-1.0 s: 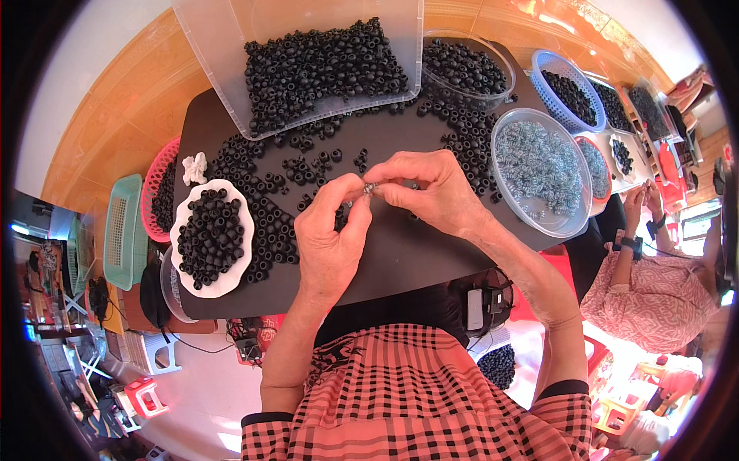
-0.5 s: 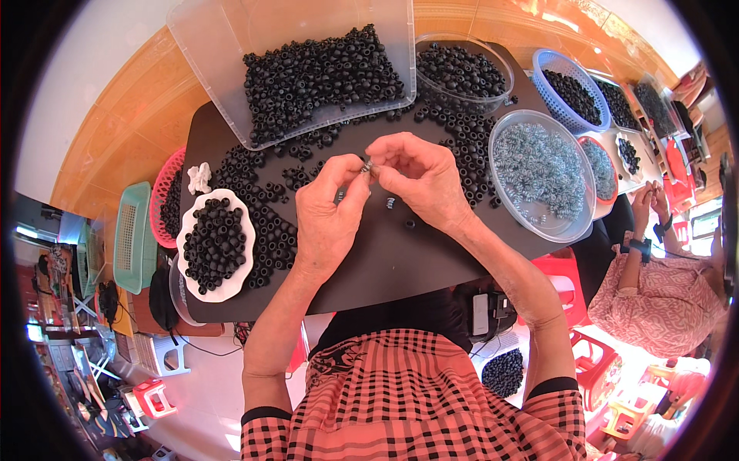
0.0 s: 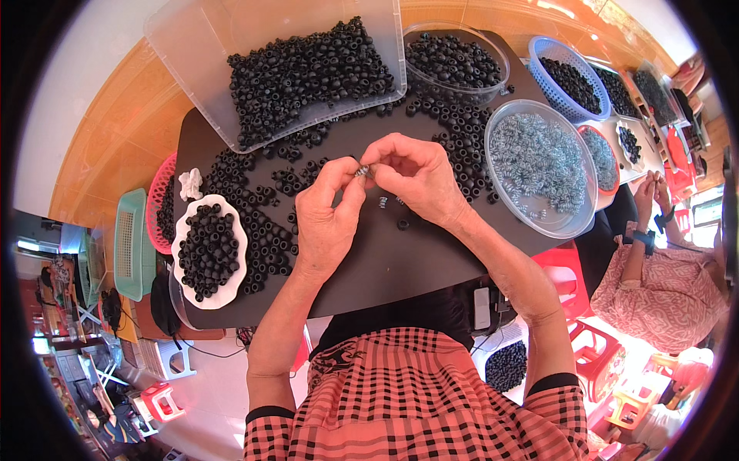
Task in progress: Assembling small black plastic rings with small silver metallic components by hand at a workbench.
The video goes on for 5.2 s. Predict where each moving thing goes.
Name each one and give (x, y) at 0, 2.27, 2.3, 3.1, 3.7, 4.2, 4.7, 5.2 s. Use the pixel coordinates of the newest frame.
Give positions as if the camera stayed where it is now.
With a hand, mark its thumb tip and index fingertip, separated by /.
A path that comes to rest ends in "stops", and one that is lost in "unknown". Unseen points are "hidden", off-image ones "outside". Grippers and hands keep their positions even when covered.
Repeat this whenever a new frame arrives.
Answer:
left hand: (360, 180)/(360, 169) (350, 178)/(358, 171) (353, 179)/(359, 170) (360, 182)/(361, 171) (359, 184)/(358, 168) (350, 174)/(359, 174) stops

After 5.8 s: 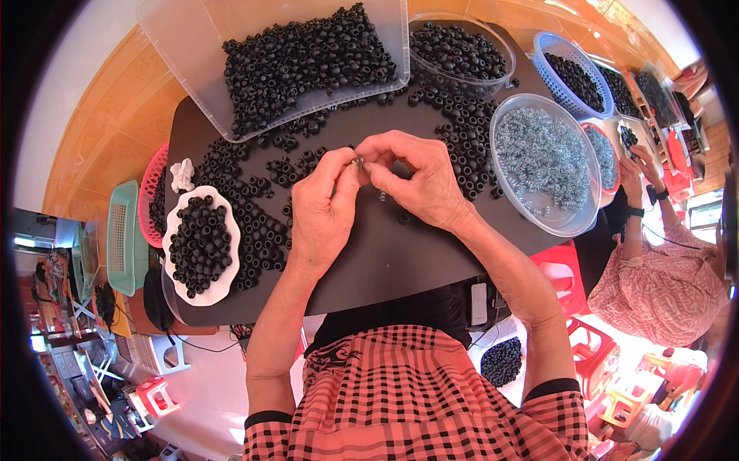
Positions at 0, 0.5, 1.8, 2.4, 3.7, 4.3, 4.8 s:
left hand: (352, 167)/(358, 158) (352, 167)/(363, 169) (352, 171)/(363, 175) (361, 177)/(367, 167) (356, 175)/(357, 162) stops
right hand: (372, 166)/(368, 157) (373, 172)/(371, 166) (374, 174)/(370, 173) (376, 170)/(374, 169) (373, 166)/(369, 162) stops

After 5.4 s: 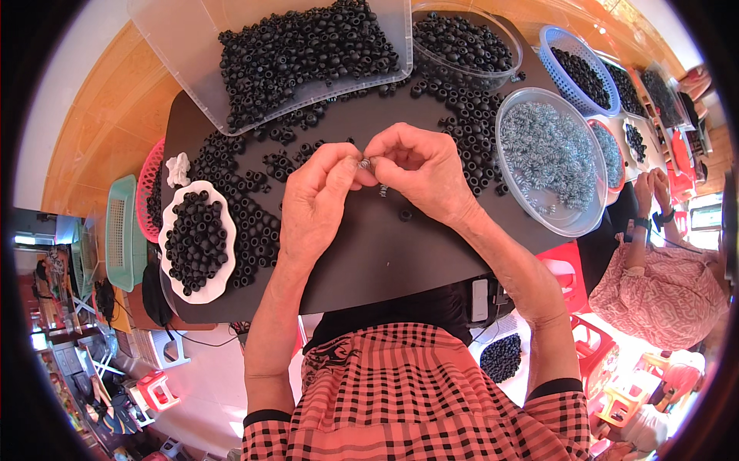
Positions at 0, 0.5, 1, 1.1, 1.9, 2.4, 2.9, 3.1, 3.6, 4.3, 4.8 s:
tangled bunch of small silver springs: (364, 164) (355, 156) (357, 165) (360, 164) (364, 160) (367, 155) (372, 140) (352, 130) stops
left hand: (351, 159)/(363, 160) (343, 156)/(358, 154) (345, 157)/(360, 157) (352, 160)/(362, 158) (354, 164)/(363, 167) (343, 160)/(350, 146) (324, 149)/(335, 140) (327, 151)/(339, 144) (342, 159)/(345, 148) (352, 166)/(355, 157) (354, 162)/(361, 157)
right hand: (374, 163)/(369, 158) (370, 164)/(368, 154) (367, 170)/(367, 160) (369, 168)/(369, 159) (369, 166)/(371, 159) (378, 157)/(376, 149) (389, 144)/(383, 135) (382, 164)/(377, 156) (382, 161)/(377, 156) (387, 173)/(380, 166) (373, 162)/(364, 152)

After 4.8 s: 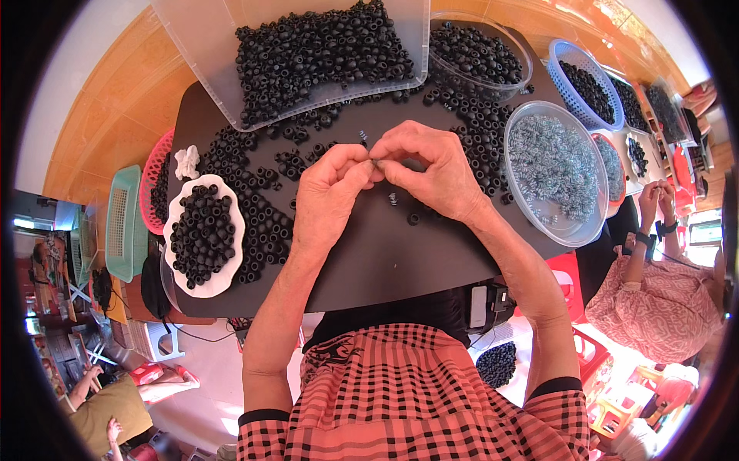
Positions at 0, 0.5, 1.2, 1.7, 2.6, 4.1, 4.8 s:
small silver spring cluster: (375, 163) (370, 144) stops
small silver spring cluster: (367, 182) (367, 182) (367, 182) (365, 187) (356, 197) (361, 191) (364, 182)
left hand: (368, 164)/(374, 160) (340, 149)/(349, 145) (307, 191)/(320, 179) (366, 255)/(377, 251) (354, 205)/(356, 190) (353, 193)/(361, 196) (321, 220)/(339, 223)
right hand: (386, 165)/(378, 156) (405, 135)/(396, 126) (397, 152)/(389, 143) (384, 188)/(382, 180) (372, 199)/(365, 189) (373, 193)/(369, 185) (398, 159)/(394, 155)

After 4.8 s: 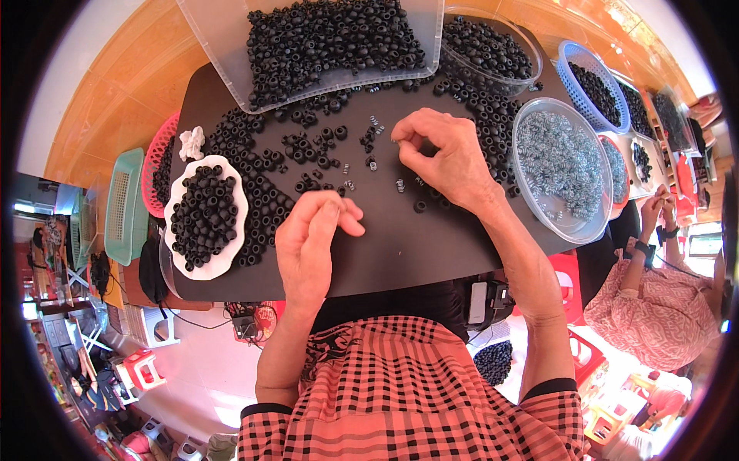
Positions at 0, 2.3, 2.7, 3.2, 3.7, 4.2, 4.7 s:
interlocked small silver springs: (400, 184) (384, 189) (385, 187) (380, 186) (379, 182) (383, 189) (383, 190)
left hand: (327, 203)/(345, 207) (367, 189)/(380, 190) (376, 187)/(381, 188) (364, 177)/(377, 182) (367, 179)/(378, 179) (379, 194)/(381, 184) (379, 198)/(380, 183)
right hand: (407, 146)/(404, 142) (395, 191)/(394, 187) (392, 192)/(393, 186) (397, 191)/(396, 184) (394, 184)/(389, 173) (394, 189)/(390, 181) (396, 192)/(389, 182)

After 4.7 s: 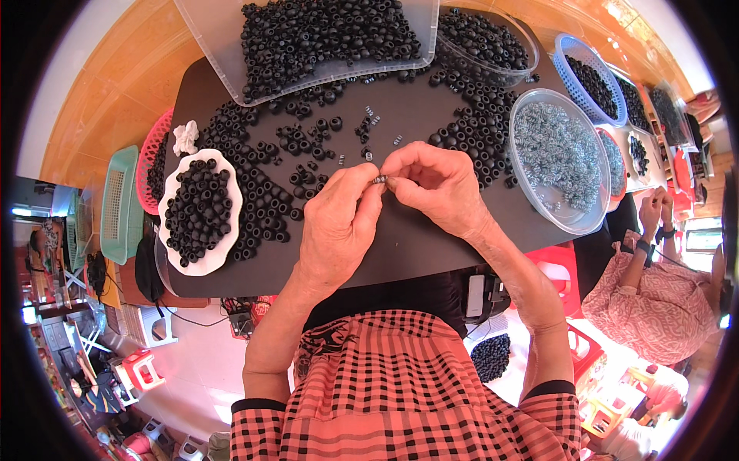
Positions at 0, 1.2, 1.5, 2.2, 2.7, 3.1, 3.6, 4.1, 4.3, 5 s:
left hand: (375, 188)/(376, 173) (378, 186)/(385, 189) (376, 185)/(381, 187) (372, 176)/(379, 171) (374, 181)/(379, 180) (372, 172)/(380, 186) (380, 184)/(384, 171) (378, 179)/(382, 174) (377, 178)/(378, 172) (378, 187)/(382, 170)

